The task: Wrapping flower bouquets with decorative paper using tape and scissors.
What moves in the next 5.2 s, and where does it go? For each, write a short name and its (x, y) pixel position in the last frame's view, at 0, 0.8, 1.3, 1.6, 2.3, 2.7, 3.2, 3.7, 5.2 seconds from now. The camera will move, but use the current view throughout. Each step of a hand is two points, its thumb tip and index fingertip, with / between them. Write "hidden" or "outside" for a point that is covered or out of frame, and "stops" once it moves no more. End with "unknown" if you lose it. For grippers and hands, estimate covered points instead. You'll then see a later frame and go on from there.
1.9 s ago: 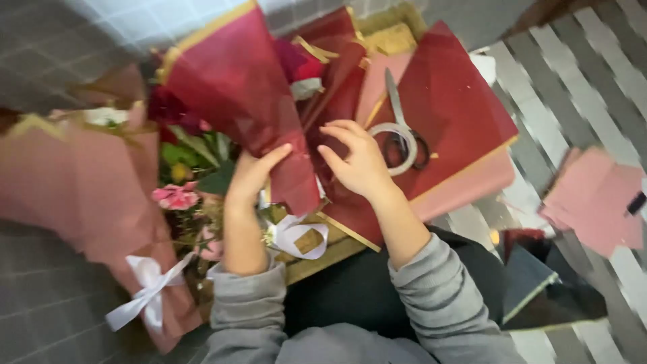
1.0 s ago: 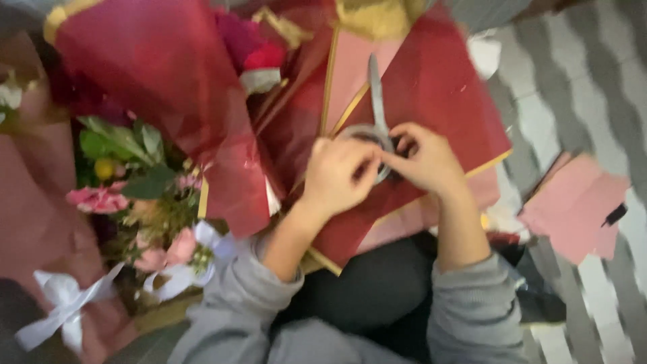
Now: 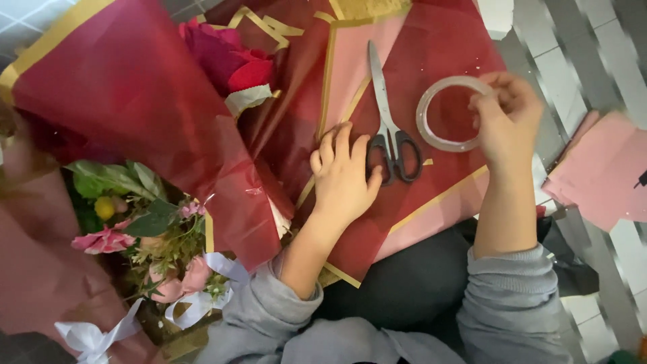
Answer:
roll of clear tape: (455, 113) (440, 127) stops
black-handled scissors: (387, 123) (397, 116) (454, 115) (428, 119) hidden hidden hidden hidden hidden
small red paper sheet with gold edge: (369, 207) (369, 207) (373, 186) (373, 182) (378, 126) (381, 123) (391, 114) (431, 75) (401, 146)
left hand: (376, 171)/(365, 139) (370, 161)/(374, 151) (359, 166)/(334, 123) (355, 159)/(348, 131) (354, 146)/(338, 121) (365, 143)/(294, 107) (365, 140)/(330, 109) (387, 165)/(371, 130) (359, 141)/(343, 113)
right hand: (480, 100)/(478, 85) (383, 161)/(390, 111) (420, 139)/(433, 123) (423, 154)/(428, 130) (434, 127)/(426, 110) (423, 132)/(431, 112) (420, 122)/(441, 103) (467, 112)/(477, 102) (433, 140)/(428, 107)

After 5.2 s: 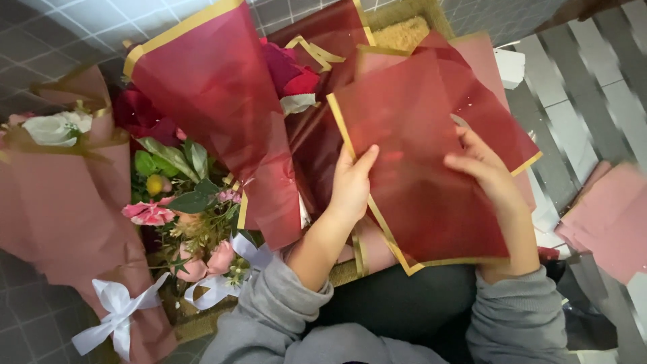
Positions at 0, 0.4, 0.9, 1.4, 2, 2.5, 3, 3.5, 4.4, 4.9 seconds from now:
small red paper sheet with gold edge: (420, 162) (400, 133) (430, 163) (422, 178) (394, 156) (398, 145) (395, 143) (398, 147) (388, 150) (389, 146)
left hand: (385, 147)/(372, 124) (337, 145)/(312, 125) (268, 161)/(318, 110) (405, 216)/(421, 181) (382, 161)/(365, 127) (386, 164)/(377, 127) (406, 180)/(404, 141) (405, 179)/(391, 137) (409, 182)/(393, 143) (420, 193)/(397, 142)
right hand: (450, 157)/(446, 129) (528, 148)/(503, 130) (506, 159)/(533, 159) (450, 147)/(453, 112) (435, 152)/(449, 120) (489, 119)/(509, 112) (455, 138)/(468, 124) (426, 159)/(438, 152) (457, 124)/(477, 116) (415, 153)/(424, 180)

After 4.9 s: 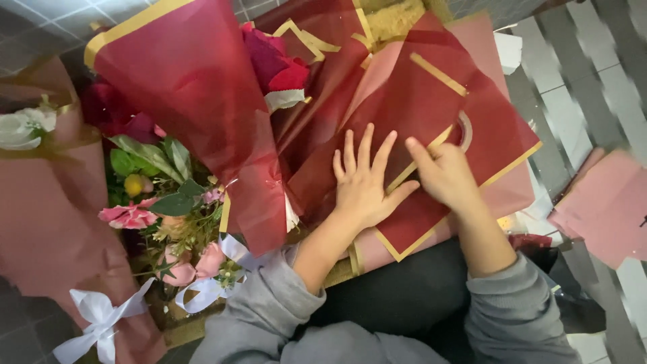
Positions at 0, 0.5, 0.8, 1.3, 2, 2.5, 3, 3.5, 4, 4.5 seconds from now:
small red paper sheet with gold edge: (384, 136) (386, 133) (384, 137) (378, 143) (382, 141) (380, 144) (411, 133) (431, 134) (397, 133) (398, 131)
left hand: (417, 186)/(393, 132) (419, 191)/(393, 136) (414, 186)/(391, 138) (406, 214)/(396, 150) (405, 187)/(399, 136) (409, 200)/(404, 153) (410, 177)/(398, 136) (375, 153)/(387, 159) (368, 146)/(374, 123) (383, 144)/(379, 132)
right hand: (411, 144)/(421, 172) (468, 99)/(459, 104) (528, 86)/(503, 102) (431, 121)/(438, 121) (392, 165)/(391, 162) (494, 94)/(482, 93) (465, 108)/(471, 85) (475, 125)/(461, 101) (415, 135)/(431, 123) (401, 149)/(400, 145)

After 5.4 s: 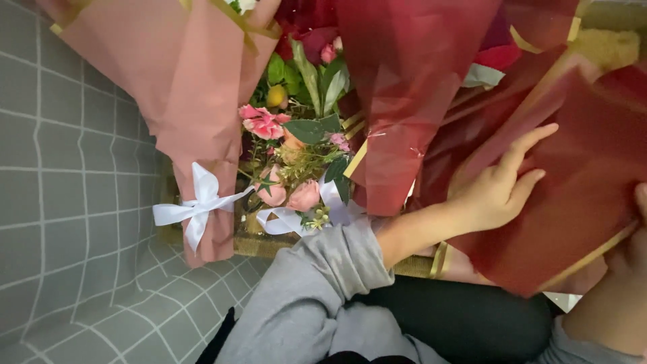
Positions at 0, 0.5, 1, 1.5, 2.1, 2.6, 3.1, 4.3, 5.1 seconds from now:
small red paper sheet with gold edge: (561, 187) (561, 183) (555, 183) (532, 187) (527, 181) (555, 110) (536, 132) (538, 140) (538, 140)
left hand: (535, 173)/(547, 128) (518, 172)/(542, 136) (528, 175)/(541, 157) (528, 161)/(539, 156) (517, 156)/(542, 126) (483, 126)/(448, 81) (474, 149)/(470, 133) (541, 277)/(535, 219) (538, 258)/(553, 194)
right hand: (632, 186)/(616, 142) outside (610, 177)/(595, 188) (593, 171)/(575, 204) (582, 162)/(582, 171) (576, 150)/(582, 143) (565, 163)/(557, 182) (539, 275)/(579, 200) (486, 167)/(484, 147)

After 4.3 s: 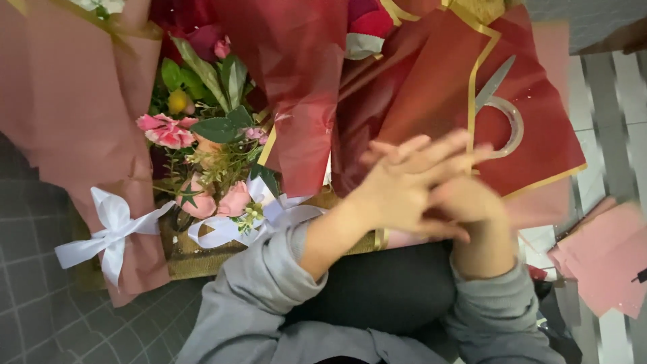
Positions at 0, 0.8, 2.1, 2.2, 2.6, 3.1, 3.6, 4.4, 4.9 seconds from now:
left hand: (460, 227)/(447, 175) (455, 209)/(453, 148) (433, 179)/(419, 159) (426, 166)/(409, 151) (419, 141)/(421, 137) (412, 110)/(436, 109) (440, 121)/(442, 110) (441, 147)/(464, 138) (444, 128)/(454, 107)
right hand: (463, 227)/(479, 149) (388, 135)/(384, 118) (401, 131)/(416, 128) (390, 123)/(404, 120) (415, 113)/(411, 90) (395, 119)/(400, 138) (396, 128)/(392, 85) (465, 183)/(380, 133) (438, 191)/(405, 146)

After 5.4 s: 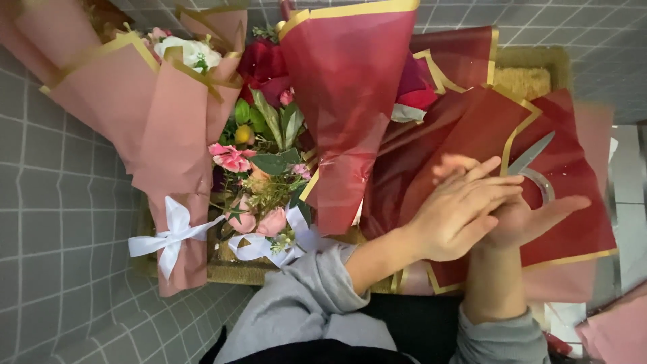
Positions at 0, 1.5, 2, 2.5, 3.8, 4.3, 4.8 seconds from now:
small red paper sheet with gold edge: (467, 172) (467, 172) (467, 189) (466, 188) (499, 175) (486, 170) (467, 191)
left hand: (492, 214)/(516, 191) (465, 183)/(478, 149) (440, 170)/(448, 137) (436, 163)/(434, 159) (444, 150)/(450, 146) (461, 166)/(463, 136) (483, 199)/(489, 193)
right hand: (570, 207)/(452, 160) (490, 157)/(478, 169) (492, 167)/(511, 153) (482, 171)/(504, 149) (598, 156)/(581, 169) (543, 149)/(541, 153) (478, 152)/(481, 155)

